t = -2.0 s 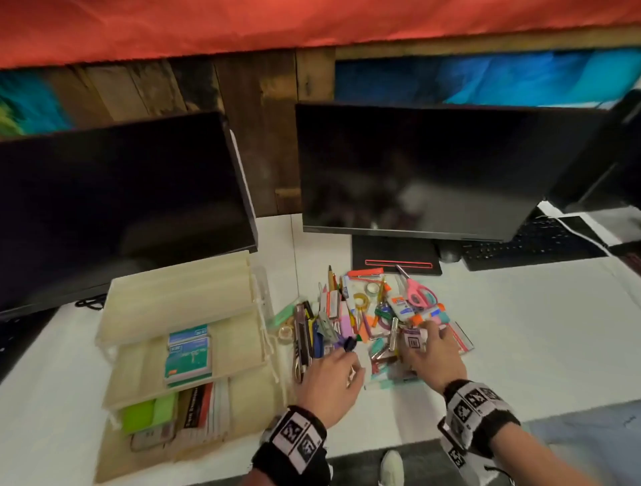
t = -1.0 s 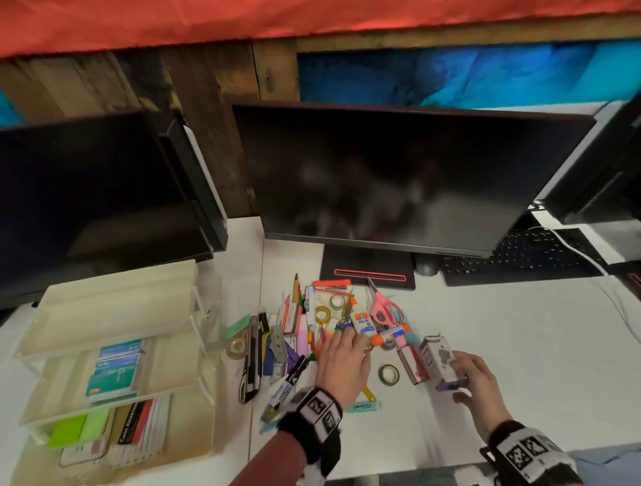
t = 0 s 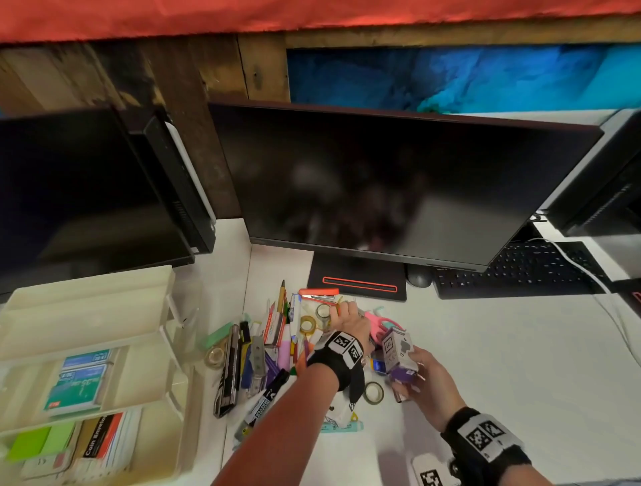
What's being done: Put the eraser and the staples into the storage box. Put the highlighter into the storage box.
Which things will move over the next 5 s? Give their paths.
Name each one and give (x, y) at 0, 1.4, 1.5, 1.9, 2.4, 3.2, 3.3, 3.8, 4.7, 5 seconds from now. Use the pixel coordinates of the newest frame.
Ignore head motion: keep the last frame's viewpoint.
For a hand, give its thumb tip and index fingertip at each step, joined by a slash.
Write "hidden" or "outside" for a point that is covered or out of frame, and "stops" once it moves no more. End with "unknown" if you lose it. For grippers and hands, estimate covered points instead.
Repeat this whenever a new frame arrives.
small white and purple box: (400, 356) (68, 463) (46, 462) outside outside outside stops
dark gray cased eraser: hidden (11, 435) outside outside outside (52, 461) (53, 460) (36, 465) stops
light blue highlighter: hidden (393, 339) (393, 339) (393, 339) (393, 339) (393, 339) (393, 339) (393, 339) (393, 339) (390, 325)
left hand: (371, 344)/(357, 327) outside/(18, 413) outside outside outside (22, 481)/(43, 457) (14, 478)/(49, 442) (158, 414)/(167, 416) (308, 364)/(313, 371) (311, 365)/(311, 376)
right hand: (408, 357)/(398, 353) outside/(70, 439) outside/(48, 445) outside/(21, 475) (25, 483)/(45, 472) (101, 476)/(88, 480) (103, 474)/(89, 477) (187, 448)/(174, 450) (400, 348)/(411, 337) (376, 346)/(398, 330)

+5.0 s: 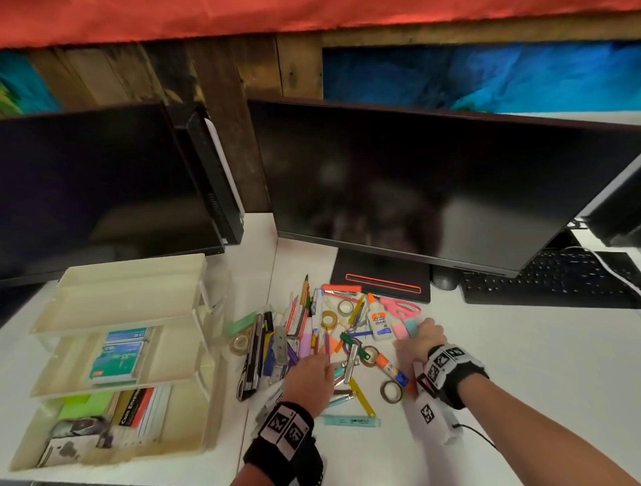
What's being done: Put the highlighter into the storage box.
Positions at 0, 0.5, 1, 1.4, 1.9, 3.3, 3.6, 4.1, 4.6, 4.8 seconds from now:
pink highlighter: (399, 328) (406, 328) (414, 341) (410, 332) (390, 348) hidden hidden hidden hidden hidden
light blue highlighter: (412, 326) (420, 328) (427, 342) (424, 328) (397, 325) (259, 331) (274, 329) (294, 291) (272, 304) (277, 303)
orange highlighter: hidden hidden hidden hidden hidden (219, 298) (228, 301) (257, 294) hidden hidden
purple highlighter: (306, 340) (306, 340) (306, 340) (306, 340) hidden (232, 305) (240, 298) hidden hidden hidden
left hand: (332, 357)/(331, 369) (328, 343)/(322, 335) (329, 339)/(327, 325) (349, 358)/(341, 342) (311, 332)/(303, 322) (236, 305)/(226, 303) (244, 310)/(234, 303) (250, 309)/(244, 296) (259, 311)/(244, 305) (260, 317)/(252, 313)
right hand: (397, 345)/(420, 332) (407, 345)/(421, 349) (411, 346)/(401, 344) (409, 316)/(396, 324) (381, 329)/(377, 332) (251, 347)/(262, 326) (268, 349)/(273, 339) (283, 315)/(287, 313) (271, 320)/(279, 305) (273, 327)/(286, 303)

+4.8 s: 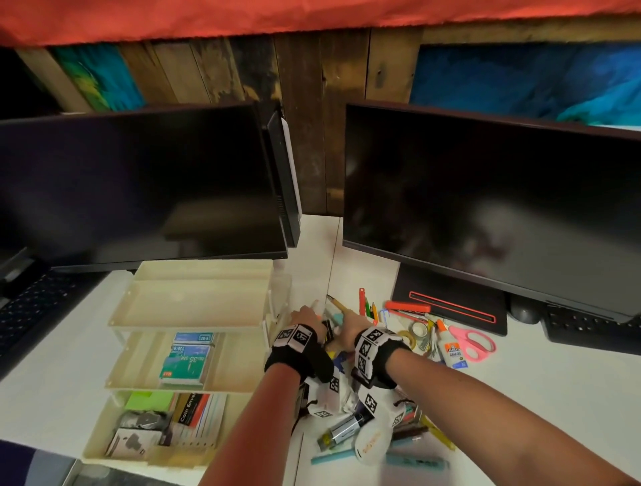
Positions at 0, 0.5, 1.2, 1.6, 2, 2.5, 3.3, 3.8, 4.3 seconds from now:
pink highlighter: hidden hidden hidden hidden (284, 264) (261, 278) (230, 297) (268, 310) (256, 312)
light blue highlighter: (335, 316) (341, 317) (368, 315) (393, 312) (284, 221) (224, 247) (216, 279) (231, 266) (231, 261)
orange highlighter: hidden hidden (326, 304) (338, 300) (108, 266) (94, 313) (112, 309) (113, 305) (145, 280)
purple highlighter: hidden hidden hidden hidden (143, 241) (126, 290) (138, 280) (156, 297) (177, 264)
green highlighter: hidden hidden hidden hidden (173, 270) (162, 302) (211, 296) (227, 310) (227, 310)
yellow highlighter: (333, 355) (333, 355) (345, 361) (347, 347) (247, 265) (201, 303) stops
left hand: (321, 330)/(310, 323) (326, 324)/(314, 320) (319, 320)/(315, 306) (334, 310)/(330, 295) (161, 260)/(157, 256) (146, 294)/(149, 293) (151, 284)/(159, 293) (152, 284)/(165, 284) (183, 272)/(188, 272)
right hand: (331, 342)/(344, 316) (333, 340)/(348, 338) (344, 340)/(357, 344) (362, 327)/(374, 335) (254, 247)/(269, 240) (216, 274)/(219, 258) (205, 316)/(213, 295) (216, 285)/(228, 284) (207, 286)/(215, 283)

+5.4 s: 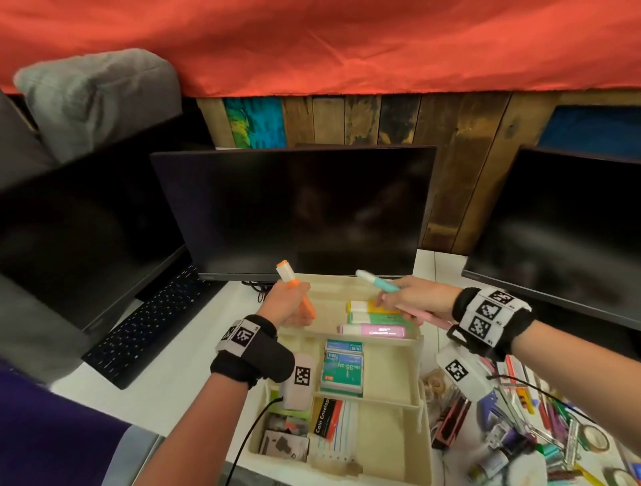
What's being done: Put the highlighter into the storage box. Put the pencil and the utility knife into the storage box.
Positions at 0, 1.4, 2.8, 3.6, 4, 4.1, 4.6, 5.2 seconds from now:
pink highlighter: (425, 316) hidden (315, 315) stops
light blue highlighter: (378, 282) (291, 280) (310, 299) (321, 303) stops
orange highlighter: (295, 289) (319, 326) stops
tan mechanical pencil: (464, 335) (464, 335) (464, 335) (464, 335) (464, 335) (464, 335) (462, 333) (448, 327)
orange-yellow pencil: hidden hidden hidden hidden hidden hidden (526, 370) (511, 348)
left hand: (308, 284)/(303, 289) (308, 307)/(289, 309) (269, 303)/(274, 300) (503, 406)/(500, 413) (488, 409)/(484, 403) (488, 401)/(486, 396) (499, 344)/(486, 349) (475, 345)/(464, 344)
right hand: (377, 304)/(373, 304) (309, 280)/(300, 268) (317, 294)/(313, 287) (570, 434)/(556, 435) (531, 392)/(496, 356) (521, 392)/(491, 353) (561, 402)/(546, 377) (520, 366)/(521, 362)

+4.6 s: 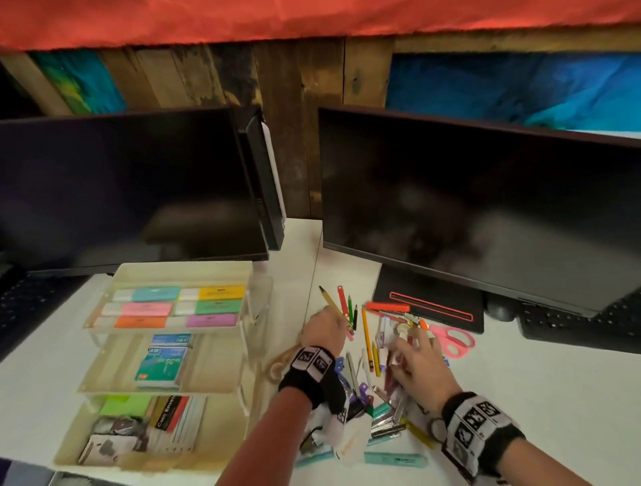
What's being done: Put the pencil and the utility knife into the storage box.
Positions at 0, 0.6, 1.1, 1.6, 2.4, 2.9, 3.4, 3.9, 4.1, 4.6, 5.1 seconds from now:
tan mechanical pencil: (332, 304) (328, 296) (335, 295) (307, 304) (319, 365) (379, 357) (411, 364) (377, 349) (345, 328) (346, 421) (359, 438)
orange-yellow pencil: (367, 338) (364, 315) (404, 297) (374, 368) (464, 373) (474, 398) (444, 344) (459, 368) (449, 383) (374, 402) (362, 394)
red and white staple box: (421, 360) (421, 360) (421, 360) (421, 360) (421, 360) (421, 360) (421, 360) (384, 338) stops
left hand: (345, 315)/(337, 320) (335, 315)/(329, 315) (340, 307)/(330, 309) (314, 311)/(313, 321) (320, 376)/(319, 380) (382, 376)/(377, 376) (414, 379)/(424, 353) (376, 358)/(387, 332) (346, 342)/(351, 317) (346, 456)/(334, 445) (338, 447)/(335, 432)
right hand: (391, 365)/(383, 342) (369, 332)/(376, 327) (399, 315)/(398, 322) (379, 381)/(384, 391) (458, 384)/(451, 386) (445, 426)/(472, 406) (437, 353)/(430, 360) (451, 385)/(444, 376) (442, 411)/(439, 390) (384, 416)/(371, 397) (383, 413)/(379, 403)

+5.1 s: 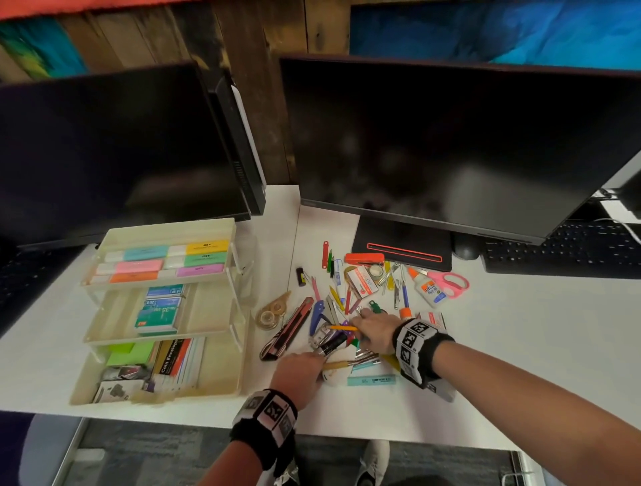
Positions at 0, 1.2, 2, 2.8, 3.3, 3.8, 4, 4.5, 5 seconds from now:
tan mechanical pencil: (343, 364) (278, 278) (258, 255) (195, 239) (184, 227) (153, 235) stops
orange-yellow pencil: (344, 328) (428, 271) (326, 370) (350, 342) (269, 225) (159, 213) (145, 229) (139, 232) (162, 232)
light blue pencil: hidden (289, 248) (274, 239) (208, 221) (195, 233) hidden hidden hidden (189, 234)
teal pen-style utility knife: (372, 380) (372, 380) (349, 374) (368, 347) (278, 236) (174, 221) (162, 235) (157, 238) hidden
white correction tape dispenser: (338, 369) (349, 385) stops
left hand: (324, 370)/(321, 360) (283, 290)/(284, 299) (259, 269)/(267, 275) (207, 257)/(214, 261) (158, 239)/(174, 221) (100, 223)/(118, 219) (70, 247)/(87, 243) (116, 250)/(123, 235) (134, 240)/(139, 228)
right hand: (363, 341)/(360, 335) (420, 269)/(413, 285) (346, 404)/(339, 366) (356, 355)/(366, 350) (271, 250)/(268, 249) (182, 222)/(177, 217) (166, 232)/(159, 227) (155, 233)/(153, 228) (211, 214)/(205, 218)

